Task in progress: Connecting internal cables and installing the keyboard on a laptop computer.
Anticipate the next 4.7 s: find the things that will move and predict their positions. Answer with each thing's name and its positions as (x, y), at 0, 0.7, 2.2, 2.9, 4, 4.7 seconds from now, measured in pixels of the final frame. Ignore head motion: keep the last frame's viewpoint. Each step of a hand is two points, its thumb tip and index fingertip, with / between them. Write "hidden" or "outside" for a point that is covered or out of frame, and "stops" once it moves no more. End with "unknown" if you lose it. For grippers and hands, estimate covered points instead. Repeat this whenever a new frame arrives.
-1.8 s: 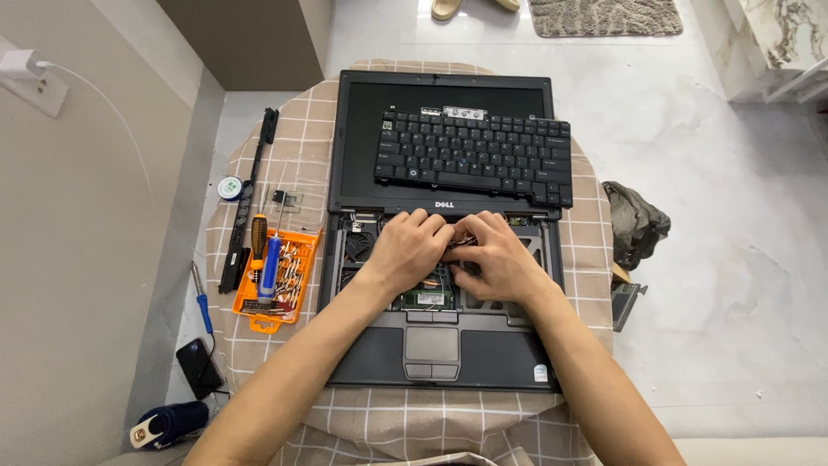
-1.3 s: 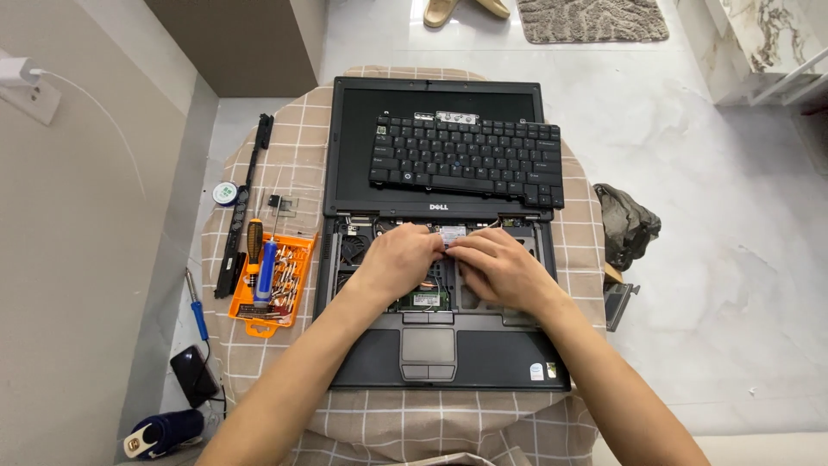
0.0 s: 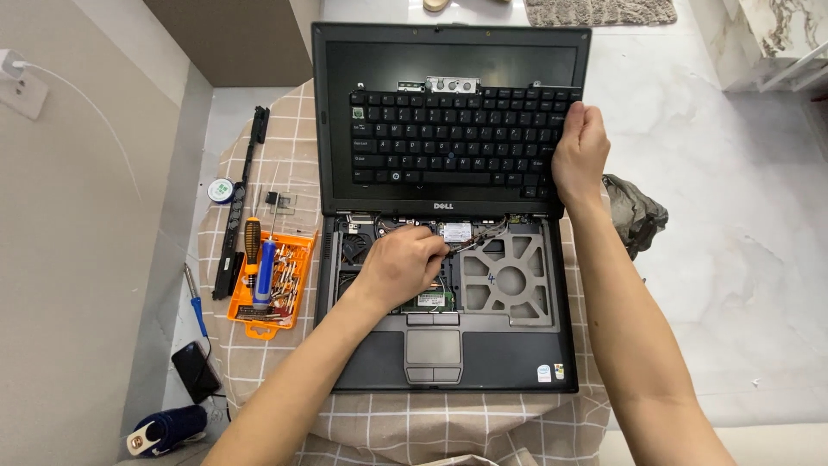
black laptop keyboard: (463, 140) (458, 176) (461, 193) stops
left hand: (435, 254)/(439, 257) (447, 248)/(452, 245) (448, 244)/(465, 237) (450, 240)/(455, 239) (463, 245)/(465, 239) (478, 264)/(475, 262)
right hand: (577, 103)/(567, 128) (622, 134)/(597, 133) (471, 270)/(473, 246) (469, 277)/(475, 245) (514, 248)/(499, 238) (493, 268)/(491, 267)

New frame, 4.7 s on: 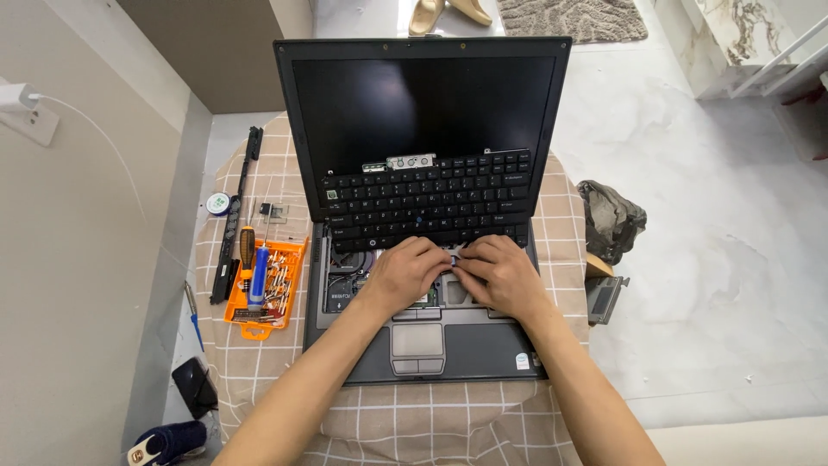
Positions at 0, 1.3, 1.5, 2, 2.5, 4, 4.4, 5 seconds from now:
grey optical drive: (604, 299) (604, 299) (604, 299) (604, 299) (604, 299) (640, 255) (600, 276) (574, 277)
left hand: (446, 263)/(444, 263) (449, 267)/(448, 268) (446, 264)/(443, 267) (431, 253)/(438, 255) (450, 273)/(444, 268) (452, 264)/(450, 259) (455, 277)/(441, 277) (453, 279)/(442, 279)
right hand: (458, 266)/(457, 266) (458, 269)/(462, 269) (458, 272)/(464, 274) (468, 261)/(456, 258) (498, 254)/(498, 250) (675, 238)/(671, 213) (612, 214)/(603, 220) (611, 291)/(611, 272)

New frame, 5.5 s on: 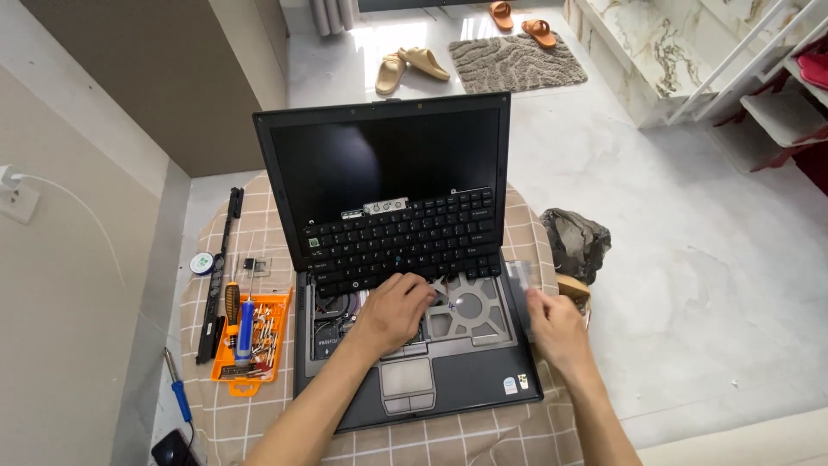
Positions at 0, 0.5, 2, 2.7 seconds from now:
left hand: (432, 296)/(429, 298) (412, 282)/(423, 283) (439, 315)/(446, 301) (415, 289)/(424, 283)
right hand: (525, 297)/(523, 298) (520, 296)/(512, 315) (503, 302)/(515, 301) (479, 246)/(493, 248)

